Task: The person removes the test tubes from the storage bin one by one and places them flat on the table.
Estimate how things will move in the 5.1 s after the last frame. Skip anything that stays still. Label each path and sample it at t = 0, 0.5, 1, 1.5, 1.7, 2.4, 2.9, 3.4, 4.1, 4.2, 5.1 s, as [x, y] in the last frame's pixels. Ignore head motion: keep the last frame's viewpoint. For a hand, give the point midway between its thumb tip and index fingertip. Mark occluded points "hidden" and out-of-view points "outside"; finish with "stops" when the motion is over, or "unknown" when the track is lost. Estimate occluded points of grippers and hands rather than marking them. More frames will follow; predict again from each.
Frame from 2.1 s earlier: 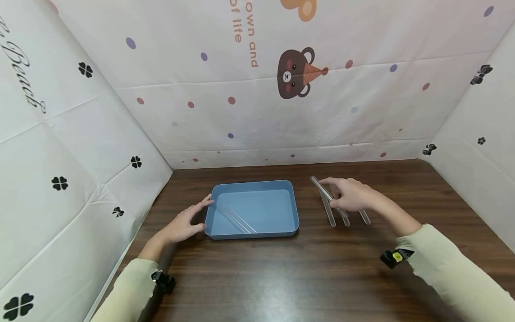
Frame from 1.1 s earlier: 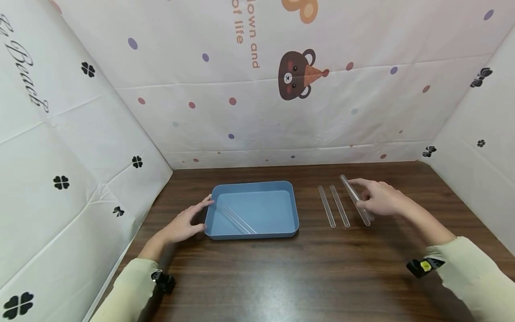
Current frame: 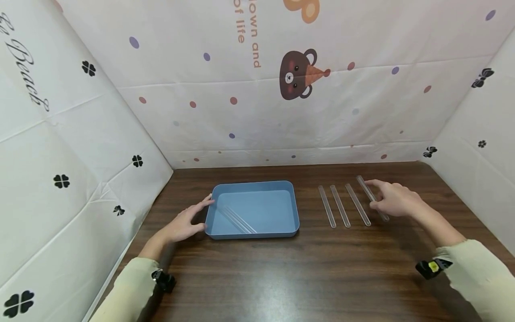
right hand: [373, 194] [377, 197] [376, 199] [375, 199] [375, 200] [374, 200] [377, 199] [377, 199] [377, 192] [375, 191] [348, 188]

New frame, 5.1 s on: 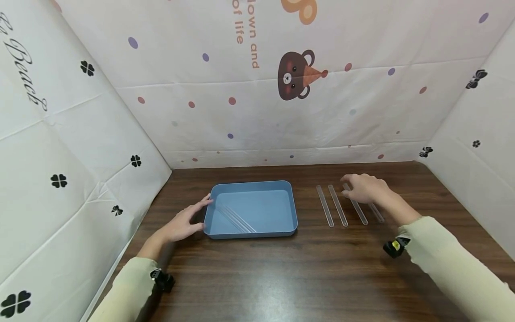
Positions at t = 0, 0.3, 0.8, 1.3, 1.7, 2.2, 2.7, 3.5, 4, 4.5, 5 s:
right hand: [345, 188] [338, 186] [324, 185] [308, 186] [296, 187] [279, 189] [266, 191] [248, 198] [241, 209] [238, 215] [238, 217]

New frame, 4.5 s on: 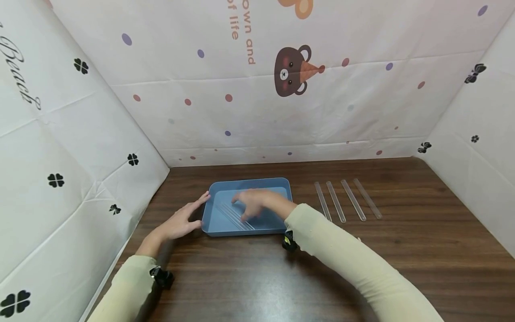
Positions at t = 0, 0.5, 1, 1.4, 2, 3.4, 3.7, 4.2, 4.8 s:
clear test tube: [239, 216] [241, 216] [243, 215] [243, 215] [243, 215] [255, 208] [261, 209] [273, 208] [291, 201]
right hand: [236, 213] [236, 215] [237, 216] [237, 216] [237, 215] [249, 208] [255, 209] [267, 207] [287, 200]

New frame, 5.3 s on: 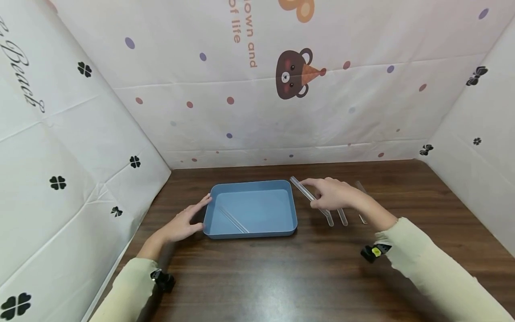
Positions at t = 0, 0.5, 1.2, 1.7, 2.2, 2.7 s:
clear test tube: [310, 197] [327, 194] [349, 188] [365, 188] [378, 188] [383, 190]
right hand: [307, 194] [326, 192] [347, 185] [364, 185] [380, 183] [384, 185]

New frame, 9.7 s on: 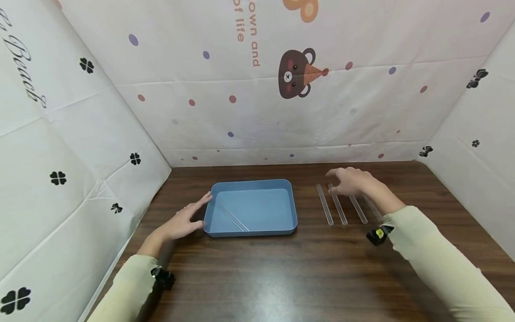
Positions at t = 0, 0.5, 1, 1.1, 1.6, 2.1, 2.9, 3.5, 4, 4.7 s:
right hand: [330, 184] [306, 184] [285, 188] [281, 189] [264, 191] [248, 198] [230, 212] stops

